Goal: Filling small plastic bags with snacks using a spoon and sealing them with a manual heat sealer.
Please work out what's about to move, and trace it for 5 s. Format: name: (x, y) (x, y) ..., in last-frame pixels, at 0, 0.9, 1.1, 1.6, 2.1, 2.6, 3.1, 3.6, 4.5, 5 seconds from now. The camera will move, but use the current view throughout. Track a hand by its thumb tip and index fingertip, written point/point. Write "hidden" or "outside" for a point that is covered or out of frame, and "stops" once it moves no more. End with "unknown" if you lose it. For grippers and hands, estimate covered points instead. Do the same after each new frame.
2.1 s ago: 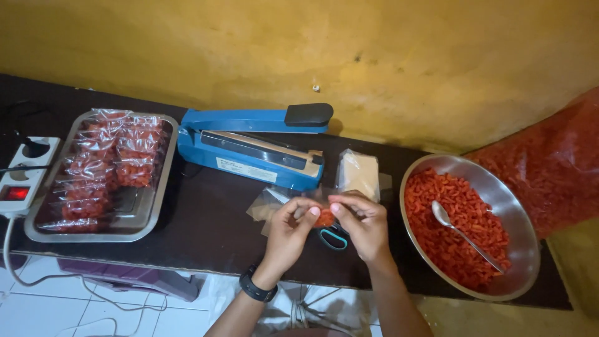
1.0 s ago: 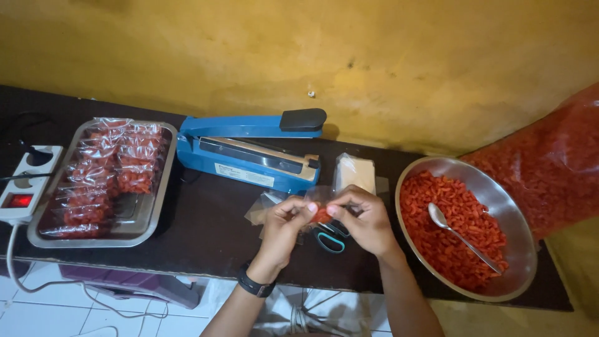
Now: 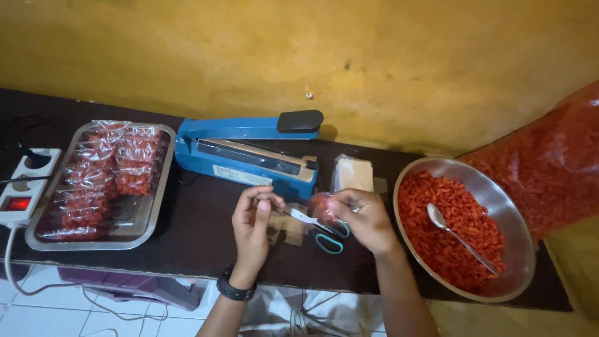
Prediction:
small clear bag of red snacks: (322, 208) (308, 210) (308, 202) (312, 201) (315, 201) (313, 205) (311, 206) (309, 204) (292, 196) (260, 166)
left hand: (265, 200)/(272, 188) (291, 198)/(294, 196) (300, 204)/(301, 204) (297, 204)/(299, 201) (299, 207)/(282, 182) (294, 209)/(292, 199) (289, 207)/(293, 194) (286, 202)/(279, 189) (284, 203)/(272, 180) (250, 166)/(244, 161)
right hand: (329, 203)/(326, 202) (323, 196)/(318, 195) (316, 202)/(314, 202) (323, 206)/(322, 203) (329, 211)/(332, 206) (327, 215)/(325, 211) (325, 217)/(321, 222) (325, 213)/(320, 220) (307, 188)/(301, 189) (309, 136)/(317, 111)

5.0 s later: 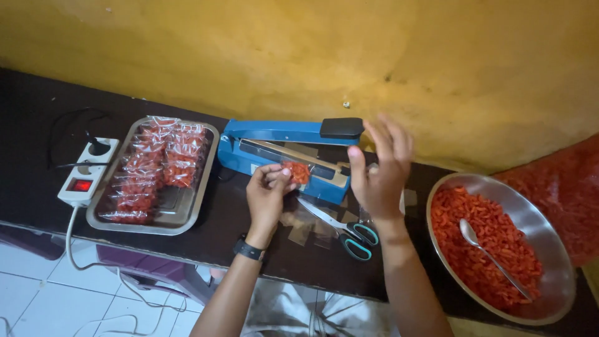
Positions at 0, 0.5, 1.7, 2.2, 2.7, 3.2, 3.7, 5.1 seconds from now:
small clear bag of red snacks: (297, 171) (292, 163) (292, 162) (291, 162) (289, 163) (289, 163) (291, 160) (290, 157)
left hand: (288, 170)/(281, 166) (281, 163)/(276, 161) (281, 160)/(279, 160) (281, 161)/(277, 161) (290, 177)/(247, 161) (298, 176)/(253, 161) (292, 171)/(267, 156) (285, 164)/(277, 157)
right hand: (355, 146)/(363, 123) (334, 136)/(327, 132) (339, 146)/(325, 139) (338, 152)/(328, 140) (337, 152)/(327, 142) (337, 153)/(327, 145) (339, 154)/(330, 139) (337, 153)/(329, 139)

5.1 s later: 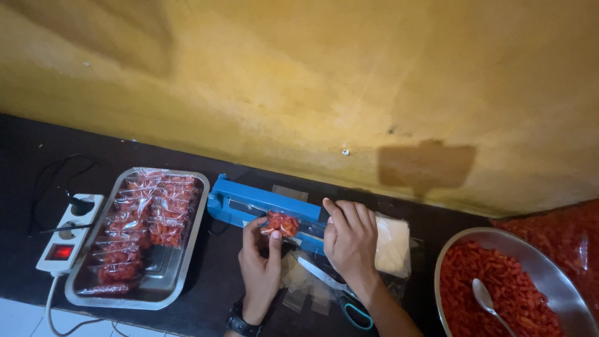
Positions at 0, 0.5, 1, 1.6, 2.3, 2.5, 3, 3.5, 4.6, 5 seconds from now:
small clear bag of red snacks: (282, 223) (283, 225) (301, 259) (330, 301) (360, 335) outside outside (359, 329) (343, 315) (324, 298)
left hand: (276, 233)/(269, 220) (276, 234)/(273, 219) (291, 273)/(285, 259) (321, 305)/(327, 293) outside outside outside (354, 328)/(338, 293) (335, 318)/(342, 295) (315, 297)/(321, 261)
right hand: (334, 218)/(324, 201) (334, 213)/(327, 194) (342, 265)/(345, 252) (343, 295)/(341, 287) (368, 333)/(372, 330) outside outside/(387, 333) (367, 326)/(388, 285) (354, 303)/(349, 303) (352, 298)/(347, 300)

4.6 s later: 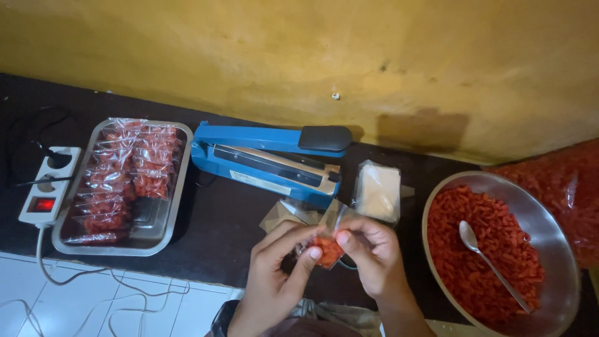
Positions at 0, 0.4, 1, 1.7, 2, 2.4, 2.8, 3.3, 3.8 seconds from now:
small clear bag of red snacks: (328, 246) (310, 233) (322, 229) (324, 225) (324, 225) (333, 230) (335, 235) stops
left hand: (319, 247)/(326, 227) (299, 229)/(307, 197) (346, 244)/(321, 191) (334, 230)/(321, 190) (343, 236)/(323, 188) (343, 236)/(337, 196) (344, 237)/(340, 201) (347, 241)/(344, 203) (344, 238)/(340, 200)
right hand: (340, 236)/(335, 238) (338, 233)/(334, 235) (343, 234)/(358, 243) (361, 236)/(348, 233) (354, 235)/(348, 229) (350, 233)/(347, 227) (350, 235)/(350, 236) (342, 253)/(349, 248) (340, 249)/(342, 253)

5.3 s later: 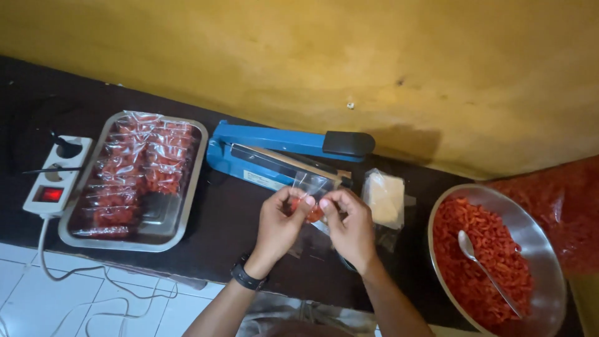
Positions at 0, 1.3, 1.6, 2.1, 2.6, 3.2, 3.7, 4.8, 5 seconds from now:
small clear bag of red snacks: (308, 201) (291, 175) (290, 174) (289, 172) (289, 173) (289, 177) (314, 221) (296, 187) (295, 181)
left hand: (310, 199)/(307, 198) (290, 182)/(278, 176) (286, 179)/(277, 172) (289, 177)/(278, 170) (290, 178)/(277, 170) (288, 184)/(276, 173) (316, 231)/(312, 215) (290, 187)/(285, 178) (289, 180)/(283, 173)
right hand: (325, 198)/(321, 199) (337, 154)/(324, 146) (340, 157)/(325, 147) (340, 159)/(323, 146) (340, 160)/(324, 150) (336, 158)/(330, 142) (329, 219)/(326, 221) (376, 162)/(392, 144) (344, 150)/(342, 130)

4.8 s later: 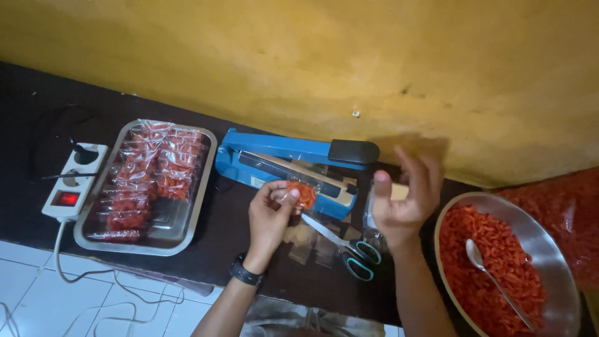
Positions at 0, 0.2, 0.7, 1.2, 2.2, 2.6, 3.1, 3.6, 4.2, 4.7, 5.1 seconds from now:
left hand: (295, 193)/(290, 185) (293, 186)/(288, 179) (293, 181)/(287, 176) (292, 180)/(286, 178) (296, 181)/(285, 181) (295, 185)/(286, 180) (298, 189)/(286, 179) (298, 189)/(285, 178) (293, 188)/(285, 186) (292, 184)/(292, 189) (291, 180)/(295, 188)
right hand: (379, 169)/(394, 151) (347, 156)/(345, 137) (339, 170)/(333, 156) (339, 172)/(333, 157) (331, 170)/(328, 156) (329, 172)/(329, 149) (336, 167)/(330, 158) stops

